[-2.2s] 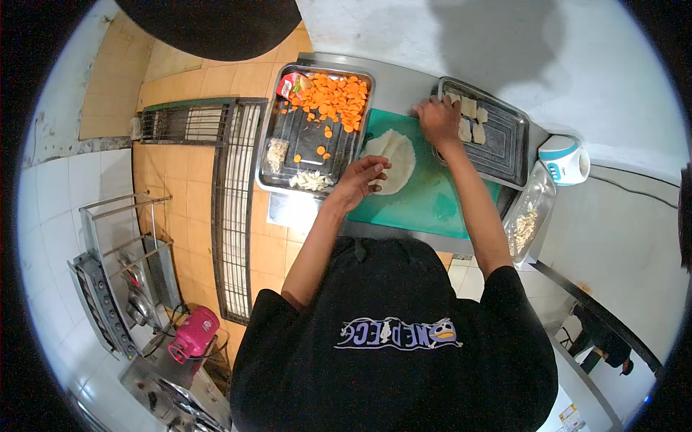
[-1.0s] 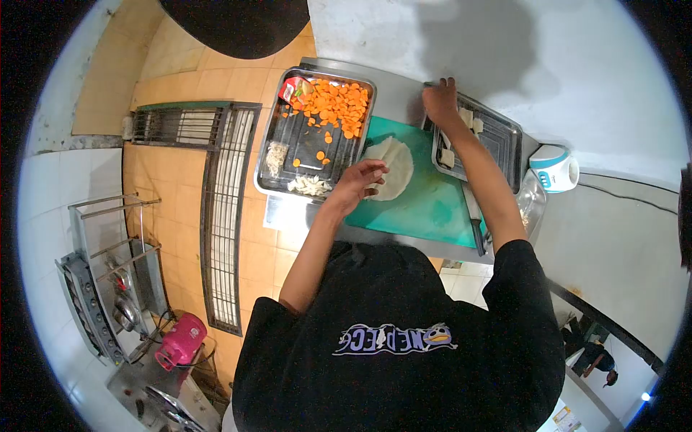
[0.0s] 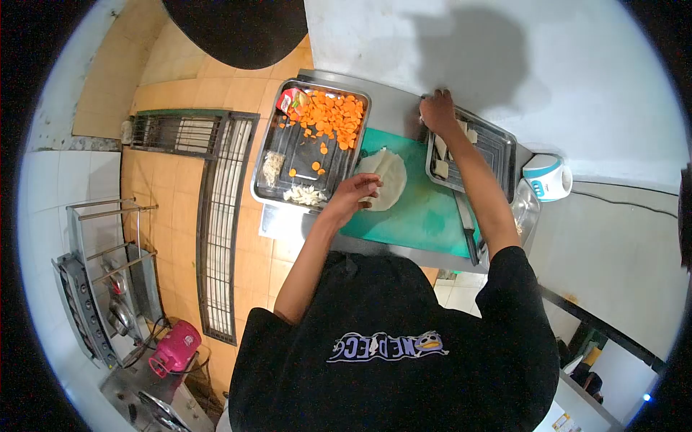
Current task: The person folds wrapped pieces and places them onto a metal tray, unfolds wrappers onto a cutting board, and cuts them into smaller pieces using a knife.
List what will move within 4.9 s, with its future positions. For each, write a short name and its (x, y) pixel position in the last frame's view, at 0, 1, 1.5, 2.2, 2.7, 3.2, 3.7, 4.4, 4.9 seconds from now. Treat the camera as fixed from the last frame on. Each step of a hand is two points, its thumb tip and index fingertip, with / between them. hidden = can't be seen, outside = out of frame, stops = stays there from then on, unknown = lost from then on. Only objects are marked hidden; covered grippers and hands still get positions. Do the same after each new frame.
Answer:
left hand: (375, 184)/(378, 179) (407, 160)/(406, 154) (443, 196)/(443, 197) (441, 245)/(437, 245) (425, 202)/(420, 218) (405, 132)/(406, 133) (397, 126)/(394, 121) (399, 203)/(393, 196) (404, 189)/(396, 188)
right hand: (424, 117)/(428, 109) (414, 130)/(415, 129) (454, 204)/(457, 195) (451, 249)/(452, 244) (451, 228)/(449, 222) (441, 215)/(439, 210) (418, 207)/(416, 202) (425, 223)/(423, 219) (463, 240)/(459, 235)

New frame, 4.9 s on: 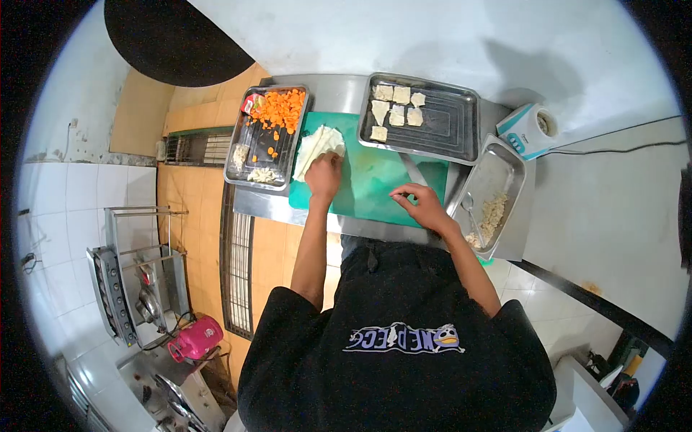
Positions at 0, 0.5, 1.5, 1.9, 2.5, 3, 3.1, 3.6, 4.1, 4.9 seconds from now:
round white wrapper sheet: (321, 146) (326, 150) (287, 142) (272, 144) (320, 175) (364, 191) (369, 193) (376, 191) (373, 190) (372, 184)
left hand: (340, 158)/(335, 159) (323, 151)/(318, 150) (265, 137)/(271, 139) (255, 145)/(262, 146) (303, 165)/(315, 161) (348, 188)/(341, 172) (355, 193)/(344, 170) (360, 199)/(356, 175) (356, 198)/(350, 171) (393, 209)/(386, 178)
right hand: (394, 198)/(394, 195) (401, 197)/(398, 193) (327, 180)/(320, 154) (334, 192)/(328, 167) (358, 181)/(355, 173) (382, 183)/(376, 179) (389, 182)/(384, 180) (401, 178)/(401, 176) (400, 178)/(402, 172) (398, 180)/(405, 169)

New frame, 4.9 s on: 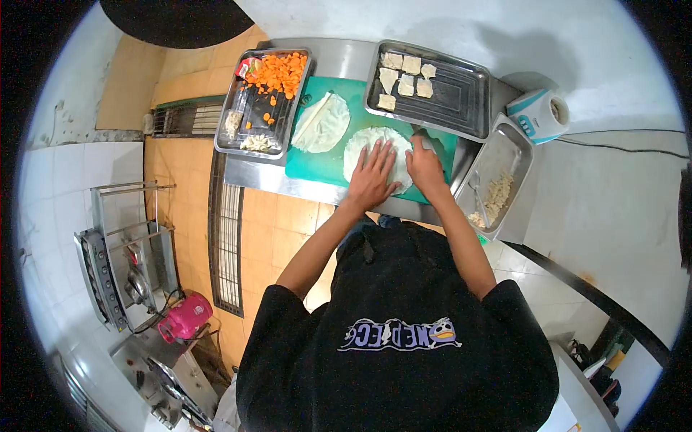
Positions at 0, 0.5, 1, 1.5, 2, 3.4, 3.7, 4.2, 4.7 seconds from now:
black-handled kitchen knife: (425, 140) (425, 140) (427, 149) (426, 155) (391, 160) (385, 161) (386, 160) (380, 157) (378, 157)
left hand: (399, 182)/(393, 150) (400, 183)/(393, 150) (399, 182)/(395, 149) (398, 181)/(392, 147) (383, 170)/(376, 138) (344, 170)/(338, 147) (357, 182)/(362, 165) (369, 173)/(364, 149) (373, 170)/(367, 144)
right hand: (405, 152)/(413, 141) (425, 172)/(427, 147) (430, 181)/(430, 157) (429, 184)/(433, 159) (394, 192)/(393, 165) (381, 190)/(381, 162) stops

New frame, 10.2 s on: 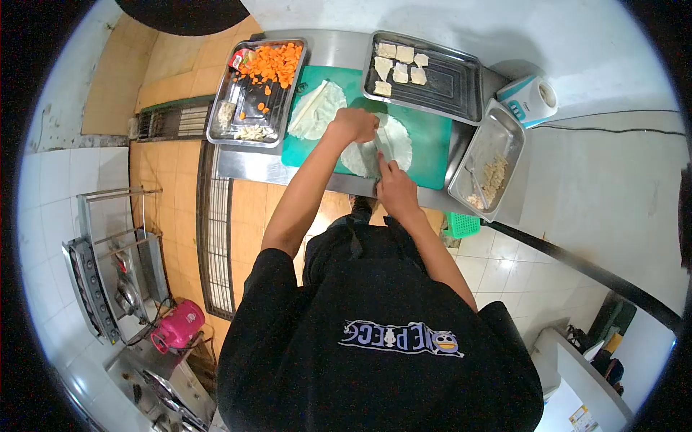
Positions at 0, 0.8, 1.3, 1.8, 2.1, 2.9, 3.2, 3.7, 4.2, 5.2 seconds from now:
black-handled kitchen knife: (378, 152) (382, 163) (383, 165) (384, 166) (386, 170) (388, 180) (390, 186) (395, 197) (392, 180) (382, 156)
left hand: (366, 132)/(371, 128) (361, 134)/(375, 130) (361, 135)/(375, 132) (360, 146)/(380, 139) stops
right hand: (382, 181)/(382, 152) (385, 197)/(386, 164) (388, 201)/(388, 168) (388, 202)/(388, 170) (391, 204)/(390, 174) (395, 214)/(392, 186) (398, 219)/(395, 191) (408, 232)/(404, 200) (403, 210)/(398, 182) (390, 184)/(387, 157)

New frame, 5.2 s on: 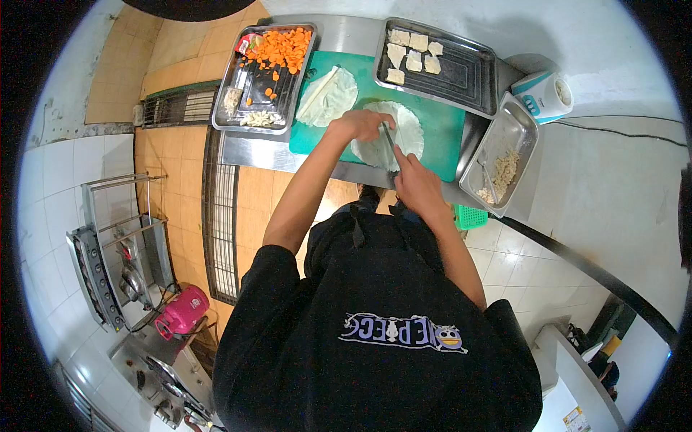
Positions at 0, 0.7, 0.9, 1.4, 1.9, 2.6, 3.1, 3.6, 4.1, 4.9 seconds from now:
black-handled kitchen knife: (394, 146) (399, 167) (399, 167) (400, 177) (402, 180) (404, 185) (403, 184) (409, 195) (434, 218) (431, 148)
left hand: (370, 134)/(391, 127) (371, 134)/(391, 128) (371, 133)/(391, 127) (375, 143)/(395, 137) (379, 145)/(398, 143) (383, 157)/(397, 143) (383, 158)/(398, 144) (382, 159)/(397, 143) (379, 156)/(386, 139) (359, 141)/(356, 131)
right hand: (401, 175)/(399, 148) (408, 204)/(406, 174) (408, 203)/(406, 174) (408, 207)/(407, 178) (409, 215)/(409, 185) (411, 218)/(410, 188) (409, 219)/(407, 188) (419, 226)/(415, 198) (438, 232)/(435, 202) (432, 159)/(426, 156)

